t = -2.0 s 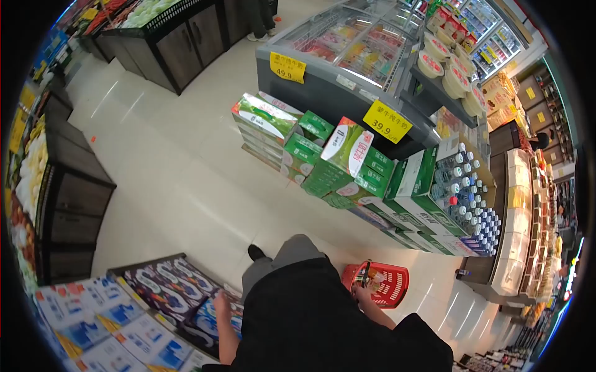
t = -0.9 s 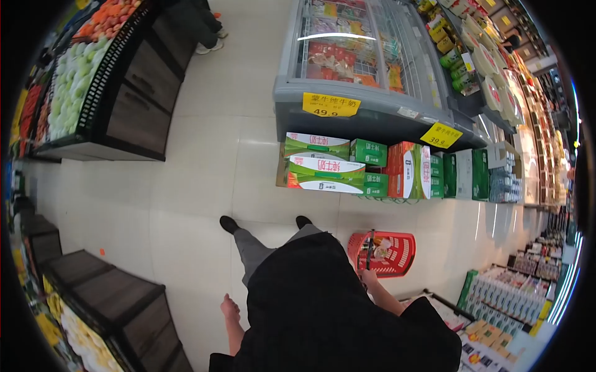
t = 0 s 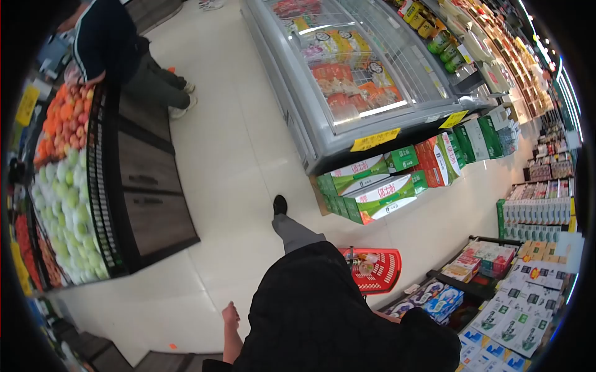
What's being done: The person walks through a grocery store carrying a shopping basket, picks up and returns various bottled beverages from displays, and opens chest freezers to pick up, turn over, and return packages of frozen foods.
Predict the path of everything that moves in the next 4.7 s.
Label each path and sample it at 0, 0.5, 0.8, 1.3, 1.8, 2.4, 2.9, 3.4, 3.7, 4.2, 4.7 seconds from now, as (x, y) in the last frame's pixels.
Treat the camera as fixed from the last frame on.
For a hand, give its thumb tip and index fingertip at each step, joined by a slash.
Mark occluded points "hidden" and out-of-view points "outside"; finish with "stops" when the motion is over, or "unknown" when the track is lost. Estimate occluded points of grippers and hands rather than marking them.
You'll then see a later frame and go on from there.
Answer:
red shopping basket with black handle: (372, 270) (345, 239) (306, 209) (272, 164) (284, 149) (277, 98) (251, 54) (237, 49) (234, 34) (230, 19) (224, 9)
left hand: (231, 302)/(234, 310) (194, 218)/(193, 226) (180, 159)/(178, 164) (172, 106)/(169, 110) (194, 75)/(191, 77) (247, 32)/(242, 34) (236, 53)/(246, 53) (236, 58)/(238, 60) (237, 42)/(239, 44) (227, 16)/(227, 17) outside
right hand: (356, 282)/(357, 288) (323, 251)/(322, 257) (291, 225)/(289, 227) (245, 176)/(241, 181) (236, 148)/(231, 154) (247, 98)/(244, 103) (231, 60)/(235, 63) (218, 56)/(219, 59) (221, 41)/(221, 44) (216, 15)/(223, 17) (176, 72)/(179, 79)

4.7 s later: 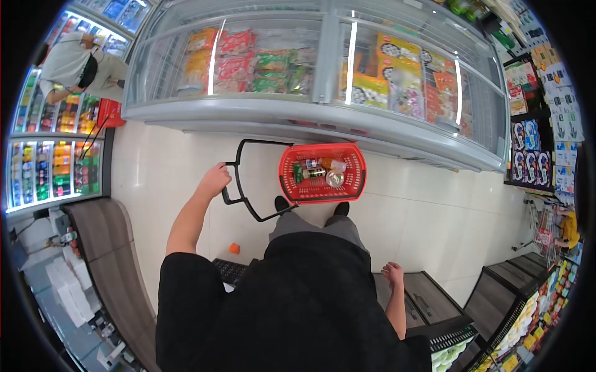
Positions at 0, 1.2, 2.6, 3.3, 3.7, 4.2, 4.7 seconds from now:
red shopping basket with black handle: (322, 173) (178, 156) (135, 125) (136, 56) stops
left hand: (223, 181)/(222, 183) (214, 208)/(215, 211) (161, 147)/(165, 157) (193, 11)/(194, 10) outside outside outside
right hand: (387, 265)/(387, 262) (323, 161)/(325, 156) (228, 104)/(236, 100) outside unknown

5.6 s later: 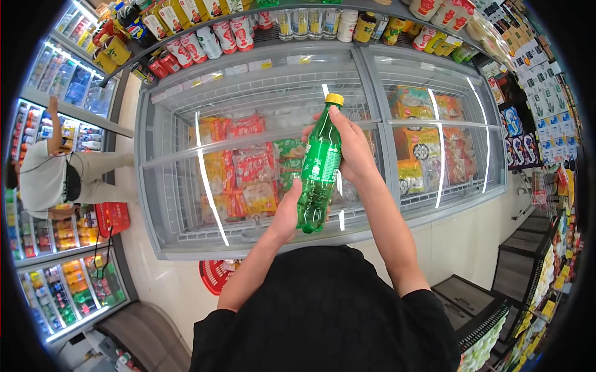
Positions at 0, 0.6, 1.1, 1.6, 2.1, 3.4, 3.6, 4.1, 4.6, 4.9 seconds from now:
tall green Sprite bottle: (320, 165) (329, 158) (314, 98) outside outside outside stops
small green Sprite bottle: outside outside outside outside outside (325, 60) (318, 93) (318, 111) (327, 101) (343, 50)
left hand: (293, 178)/(325, 186) (326, 211)/(330, 193) (316, 144)/(305, 124) (283, 32)/(264, 14) (275, 11)/outside (290, 87)/(313, 94) (294, 114)/(323, 118) (323, 155)/(291, 128) (328, 142)/(305, 115) (301, 131)/(280, 107)
right hand: (334, 110)/(317, 119) (336, 110)/(322, 110) (305, 129)/(313, 107) outside outside (329, 66)/(331, 62) (324, 108)/(315, 102) (321, 127)/(317, 110) (324, 124)/(325, 103) (335, 73)/(343, 59)

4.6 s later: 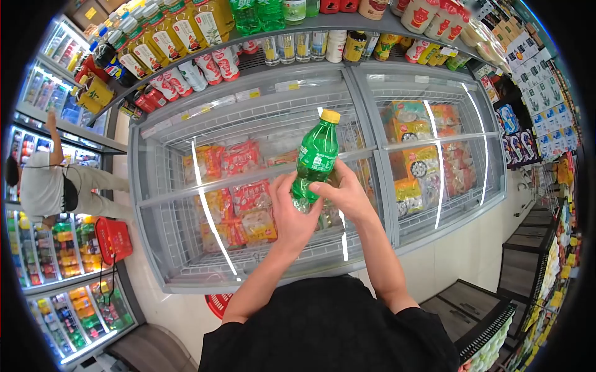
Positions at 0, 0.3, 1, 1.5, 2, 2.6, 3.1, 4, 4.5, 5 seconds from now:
red shopping basket with black handle: (220, 303) (220, 303) (220, 303) (220, 303) (241, 307) (247, 318) (236, 322) (218, 326) (224, 318) (217, 308)
small green Sprite bottle: (316, 160) (333, 94) (317, 0) hidden hidden hidden hidden outside stops
left hand: (320, 197)/(294, 173) (293, 174)/(270, 151) (283, 179)/(256, 160) (253, 272)/(246, 263) (293, 350)/(292, 349) (272, 347)/(274, 350) (244, 328)/(251, 334) (237, 324)/(241, 329) (237, 316)/(244, 322) (237, 309)/(243, 315)
right hand: (314, 185)/(314, 156) (325, 116)/(333, 96) (313, 19)/(329, 9) (358, 247)/(361, 241) (361, 262)/(363, 254) (375, 266)/(376, 258) (342, 288)/(343, 281) (324, 304)/(327, 297) (343, 256)/(344, 249) (332, 232)/(331, 227)

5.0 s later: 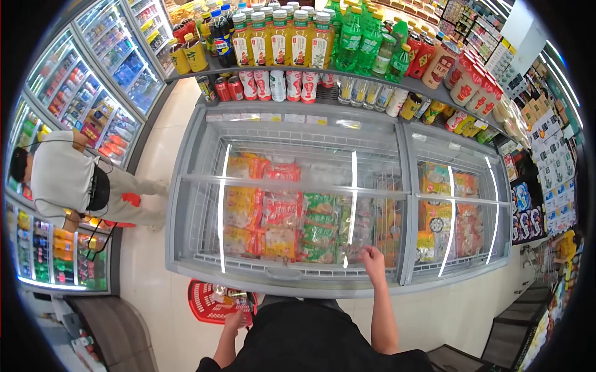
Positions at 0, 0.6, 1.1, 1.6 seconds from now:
yellow tea bottle with white cap and label: (319, 43) (319, 43) (321, 44) (327, 127)
left hand: (242, 308)/(244, 316) (275, 122)/(273, 106) (309, 61)/(306, 43) (319, 150)/(304, 107)
right hand: (364, 251)/(364, 247) (325, 35)/(334, 29) (312, 24)/(321, 14) (328, 71)/(343, 68)

